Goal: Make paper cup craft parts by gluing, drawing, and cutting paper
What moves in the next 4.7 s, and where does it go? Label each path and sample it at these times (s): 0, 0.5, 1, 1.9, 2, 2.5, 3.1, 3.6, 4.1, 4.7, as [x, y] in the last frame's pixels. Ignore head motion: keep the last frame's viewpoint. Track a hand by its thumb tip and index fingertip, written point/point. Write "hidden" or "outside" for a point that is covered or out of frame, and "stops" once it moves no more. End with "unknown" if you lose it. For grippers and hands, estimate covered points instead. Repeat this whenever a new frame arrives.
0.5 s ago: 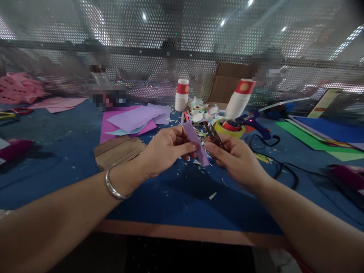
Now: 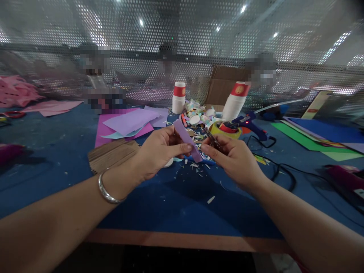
purple paper strip: [188, 140] [184, 139] [181, 140] [186, 137] [187, 136] [189, 135] [194, 148] [193, 150] [182, 167] [185, 141]
small black snip scissors: [212, 140] [207, 147] [207, 147] [208, 146] [208, 146] [208, 146] [207, 151] [203, 151] [212, 135] [218, 135]
left hand: [197, 147]/[190, 141] [186, 127]/[187, 133] [186, 141]/[186, 143] [189, 142]/[187, 147] [189, 142]/[187, 147] [189, 143]/[185, 149] [190, 153]/[192, 162] [189, 154]/[190, 164] [196, 159]/[198, 166] [192, 143]/[188, 142]
right hand: [200, 147]/[202, 151] [192, 153]/[199, 161] [204, 138]/[202, 158] [204, 138]/[204, 157] [204, 138]/[205, 158] [204, 138]/[206, 158] [204, 140]/[204, 163] [200, 143]/[206, 165] [211, 134]/[210, 150] [201, 145]/[206, 147]

